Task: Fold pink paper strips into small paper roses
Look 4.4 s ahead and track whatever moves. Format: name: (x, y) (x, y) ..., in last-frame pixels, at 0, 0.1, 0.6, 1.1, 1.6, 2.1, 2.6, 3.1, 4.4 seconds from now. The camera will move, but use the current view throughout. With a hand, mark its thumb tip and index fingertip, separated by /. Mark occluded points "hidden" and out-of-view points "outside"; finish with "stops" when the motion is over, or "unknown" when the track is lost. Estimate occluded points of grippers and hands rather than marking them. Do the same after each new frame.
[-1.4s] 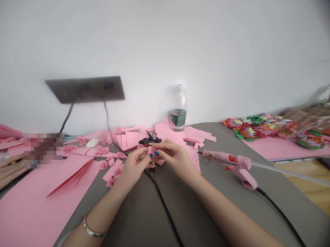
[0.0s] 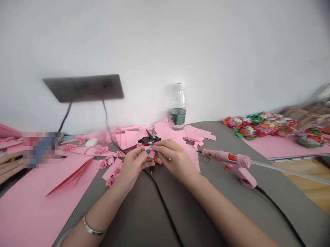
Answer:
left hand: (153, 149)/(154, 150) (151, 147)/(153, 150) (154, 150)/(156, 149) (156, 152)/(157, 150) (156, 152)/(157, 152) (157, 154)/(155, 155) (156, 152)/(149, 152) (147, 150)/(145, 147) (144, 152)/(146, 147)
right hand: (158, 150)/(148, 151) (158, 151)/(147, 150) (157, 147)/(156, 148) (155, 149)/(155, 150) (154, 151)/(156, 151) (153, 152)/(154, 153) (154, 151)/(155, 155) (155, 148)/(160, 151) (149, 158)/(156, 155)

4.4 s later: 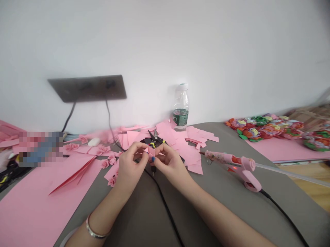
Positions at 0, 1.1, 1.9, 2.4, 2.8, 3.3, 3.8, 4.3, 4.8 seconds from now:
left hand: (146, 152)/(148, 148) (153, 152)/(151, 150) (156, 155)/(153, 154) (158, 157)/(157, 159) (156, 153)/(155, 153) (158, 156)/(154, 163) (156, 153)/(154, 160) (156, 152)/(159, 154) (157, 153)/(159, 157)
right hand: (151, 159)/(158, 156) (157, 147)/(158, 148) (156, 152)/(160, 155) (154, 155)/(157, 157) (154, 156)/(160, 158) (156, 153)/(161, 159) (156, 154)/(154, 150) (156, 156)/(155, 157) (160, 151)/(160, 155)

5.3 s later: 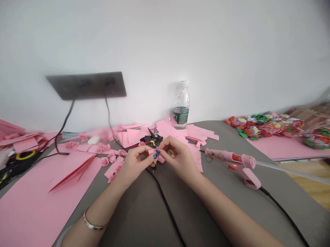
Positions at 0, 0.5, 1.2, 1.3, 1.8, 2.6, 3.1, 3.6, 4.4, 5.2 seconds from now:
left hand: (159, 154)/(159, 155) (155, 151)/(158, 152) (157, 153)/(152, 148) (156, 154)/(152, 147) (154, 153)/(153, 152) (149, 149)/(150, 150) (151, 149)/(147, 144) (152, 149)/(151, 150) (155, 149)/(153, 146) (155, 150)/(157, 150)

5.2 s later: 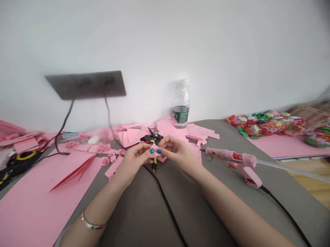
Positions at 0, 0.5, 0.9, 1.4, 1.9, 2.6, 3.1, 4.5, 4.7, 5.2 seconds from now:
left hand: (156, 149)/(157, 149) (156, 148)/(153, 158) (155, 149)/(151, 160) (154, 150)/(151, 161) (157, 150)/(158, 156) (156, 151)/(154, 157) (152, 146)/(154, 145) (151, 149)/(151, 148) (151, 150)/(150, 149) (157, 155)/(154, 144)
right hand: (156, 149)/(160, 146) (156, 153)/(156, 156) (156, 155)/(157, 158) (157, 154)/(155, 158) (160, 148)/(160, 152) (155, 150)/(158, 154) (159, 144)/(160, 148) (156, 150)/(153, 146) (155, 153)/(151, 148) (157, 152)/(154, 144)

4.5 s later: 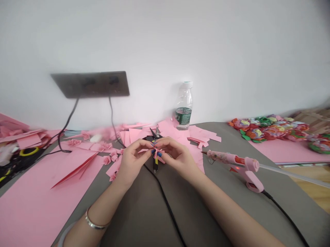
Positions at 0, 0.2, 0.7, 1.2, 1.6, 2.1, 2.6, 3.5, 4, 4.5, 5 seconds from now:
left hand: (153, 150)/(153, 149) (153, 150)/(152, 150) (159, 156)/(156, 144) (157, 154)/(155, 144) (158, 155)/(158, 147) (158, 155)/(152, 148) (155, 149)/(155, 151) (155, 149)/(155, 149) (157, 152)/(157, 155) (156, 149)/(157, 149) (159, 156)/(160, 147)
right hand: (158, 151)/(155, 146) (157, 154)/(154, 148) (159, 153)/(157, 145) (160, 152)/(157, 144) (160, 152)/(157, 147) (160, 151)/(162, 149) (158, 153)/(162, 154) (158, 157)/(156, 156) (157, 160)/(156, 161) (160, 152)/(160, 156) (160, 151)/(161, 155)

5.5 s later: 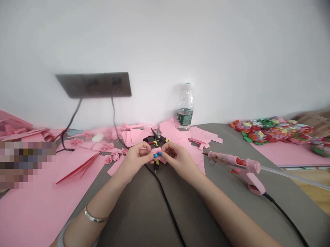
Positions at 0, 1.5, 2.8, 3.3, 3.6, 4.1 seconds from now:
left hand: (158, 154)/(151, 152) (160, 151)/(162, 149) (161, 153)/(158, 148) stops
right hand: (158, 152)/(162, 156) (163, 150)/(161, 151) (162, 148)/(164, 149) (163, 152)/(161, 155) (161, 152)/(160, 157) (160, 151)/(160, 153)

